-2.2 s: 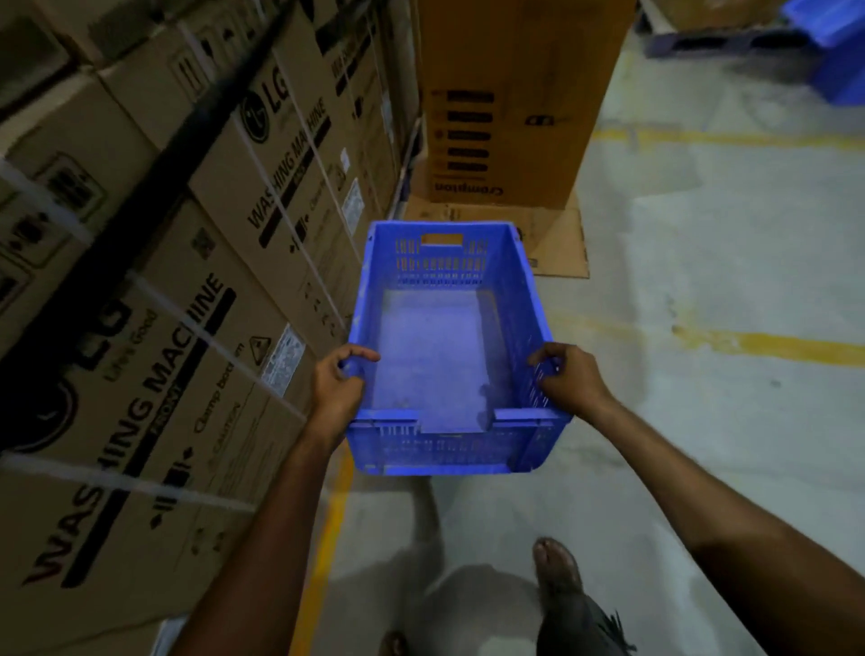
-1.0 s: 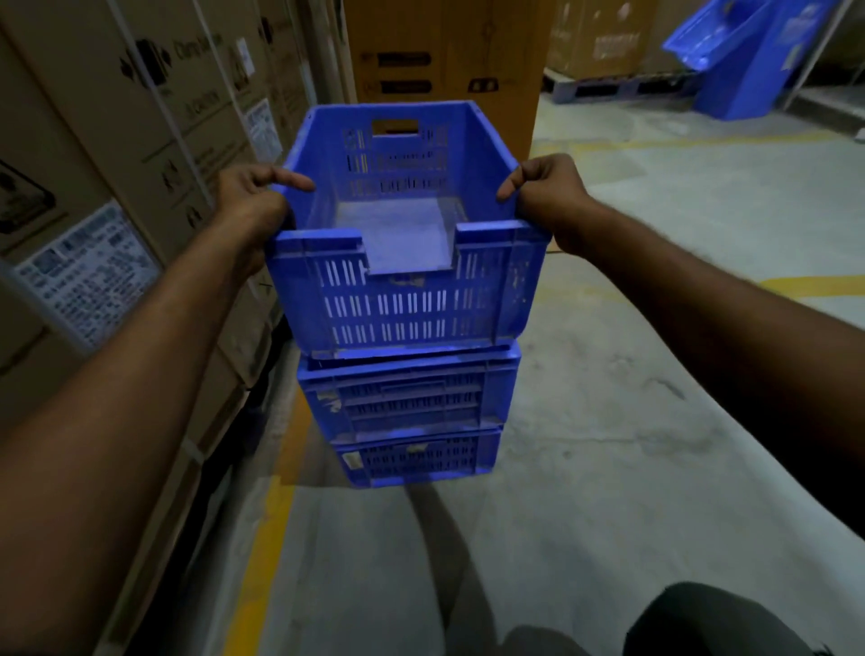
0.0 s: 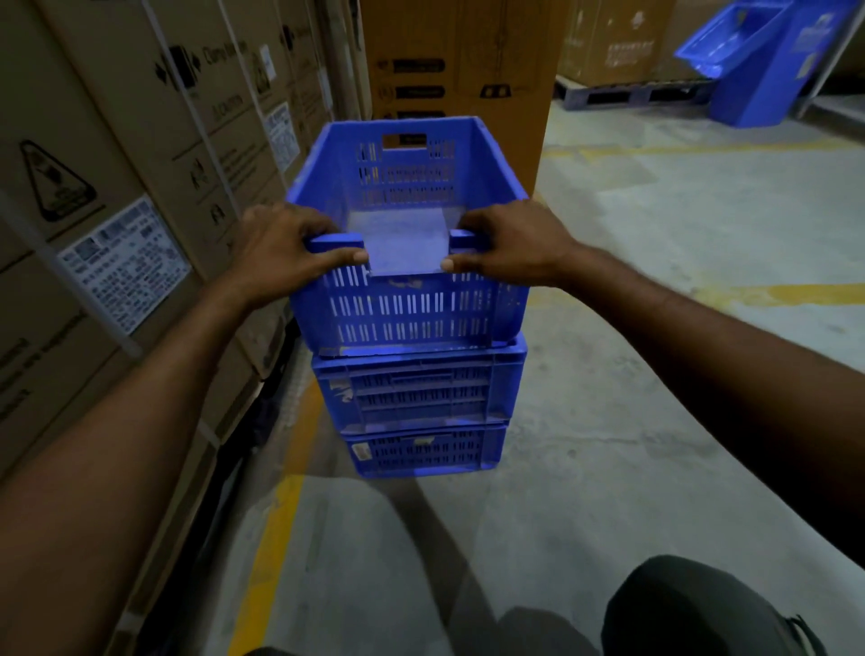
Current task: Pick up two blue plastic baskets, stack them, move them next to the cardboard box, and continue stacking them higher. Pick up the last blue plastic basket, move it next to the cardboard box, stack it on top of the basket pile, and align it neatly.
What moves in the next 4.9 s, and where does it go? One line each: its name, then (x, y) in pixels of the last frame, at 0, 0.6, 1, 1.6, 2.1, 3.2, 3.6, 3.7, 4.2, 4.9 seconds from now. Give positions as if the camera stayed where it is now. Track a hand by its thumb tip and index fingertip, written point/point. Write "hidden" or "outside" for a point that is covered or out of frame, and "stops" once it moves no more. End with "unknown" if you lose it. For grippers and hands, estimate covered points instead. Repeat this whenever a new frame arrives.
left hand: (362, 245)/(332, 253) (363, 249)/(335, 256) (369, 266)/(339, 251) (371, 268)/(331, 257) (317, 239)/(335, 187) unknown
right hand: (444, 256)/(463, 245) (467, 259)/(469, 244) (477, 268)/(474, 238) (496, 267)/(483, 245) (550, 173)/(507, 145) unknown

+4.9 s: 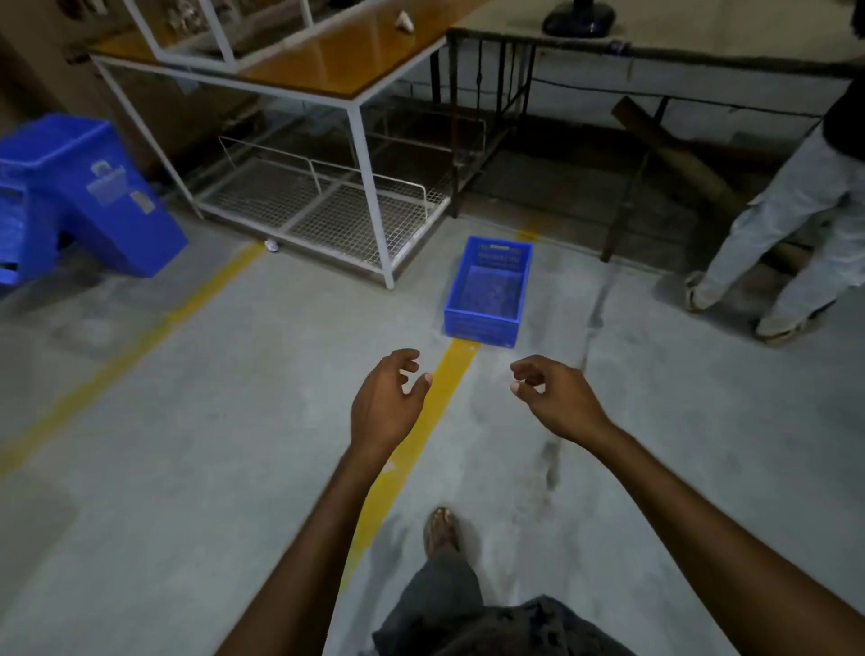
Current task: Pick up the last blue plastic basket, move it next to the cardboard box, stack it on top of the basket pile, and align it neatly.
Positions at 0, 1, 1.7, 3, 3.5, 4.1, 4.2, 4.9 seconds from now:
blue plastic basket with lattice base: (489, 289) (489, 289) (492, 283) (439, 275) (424, 362) outside outside hidden
left hand: (429, 374)/(419, 355) (466, 247)/(462, 250) (469, 287)/(451, 290) (381, 231)/(378, 269) (384, 398)/(384, 420) outside outside unknown
right hand: (515, 386)/(513, 372) (508, 271)/(510, 268) (516, 302)/(524, 299) (466, 194)/(485, 228) (445, 295)/(444, 296) (352, 644)/(350, 610) outside unknown

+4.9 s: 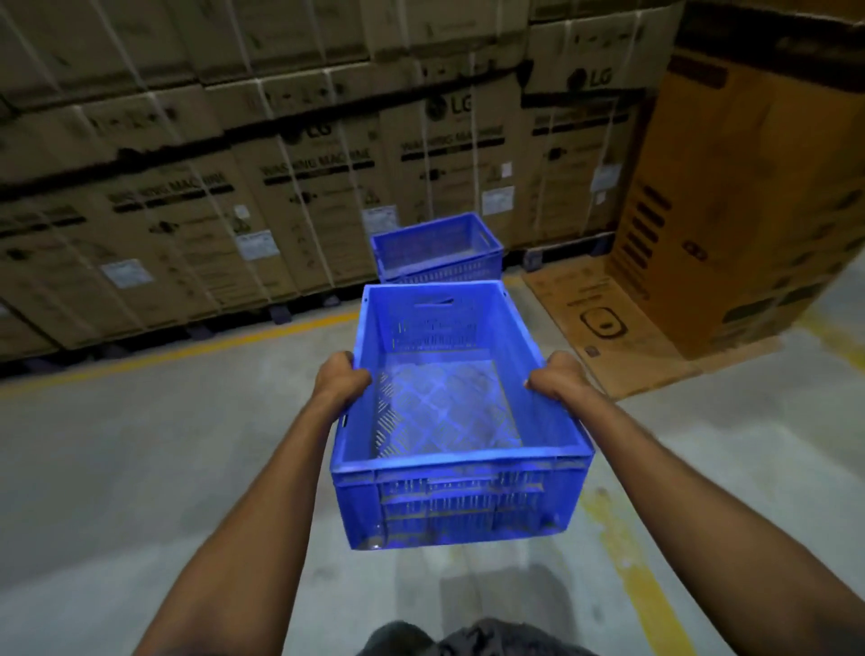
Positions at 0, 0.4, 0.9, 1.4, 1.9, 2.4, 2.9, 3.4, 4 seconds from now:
blue plastic basket with lattice base: (453, 408) (381, 304) (373, 225) (393, 194) (382, 191) (414, 198) (420, 215) (424, 222) (407, 212)
left hand: (367, 373)/(361, 371) (316, 276)/(317, 268) (320, 192)/(332, 176) (352, 158)/(359, 150) (361, 164)/(368, 158) (387, 173)/(398, 169) (396, 182)/(406, 177) (398, 186)/(406, 181) (361, 206)/(372, 205)
right hand: (521, 378)/(534, 377) (436, 285)/(448, 285) (414, 215)/(422, 218) (414, 190)/(424, 191) (371, 202)/(385, 209) (396, 203)/(412, 211) (401, 212)/(421, 221) (407, 222)/(423, 226) (367, 224)/(379, 231)

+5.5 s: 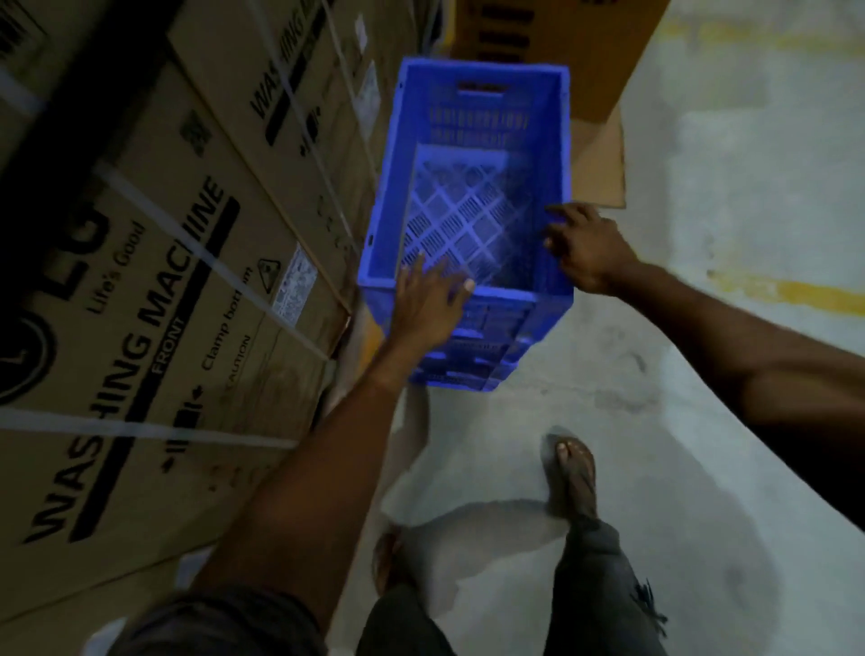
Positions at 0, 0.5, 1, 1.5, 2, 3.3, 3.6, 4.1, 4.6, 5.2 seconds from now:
blue plastic basket with lattice base: (470, 203) (458, 197) (455, 192) (433, 210) stops
left hand: (463, 285)/(457, 278) (516, 276)/(503, 286) (573, 297)/(547, 288) (584, 304)/(569, 307) (544, 305)/(534, 314) (523, 330)/(520, 329) (508, 348)/(501, 340) (523, 312)/(521, 310) (548, 206)/(543, 201) (541, 207)/(535, 208)
right hand: (548, 243)/(547, 242) (563, 245)/(554, 248) (566, 251)/(543, 249) (579, 215)/(565, 206) (545, 240)/(538, 240) (525, 291)/(524, 291) (509, 302)/(505, 303) (526, 275)/(525, 275) (545, 182)/(542, 175) (546, 171)/(544, 174)

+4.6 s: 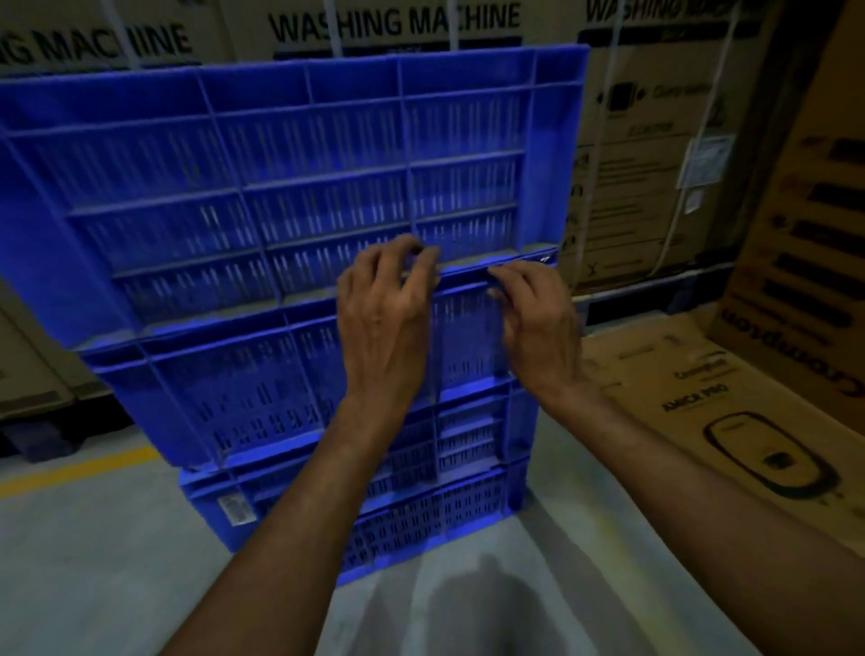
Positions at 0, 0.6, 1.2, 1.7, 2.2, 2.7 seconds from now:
left hand: (426, 277)/(421, 259) (424, 277)/(416, 274) (390, 420)/(399, 399) (411, 501)/(419, 474) (408, 507)/(411, 490) (332, 381)/(325, 371)
right hand: (507, 284)/(503, 265) (494, 244)/(506, 264) (480, 388)/(480, 391) (485, 474)/(479, 461) (475, 461)/(483, 470) (408, 369)/(402, 345)

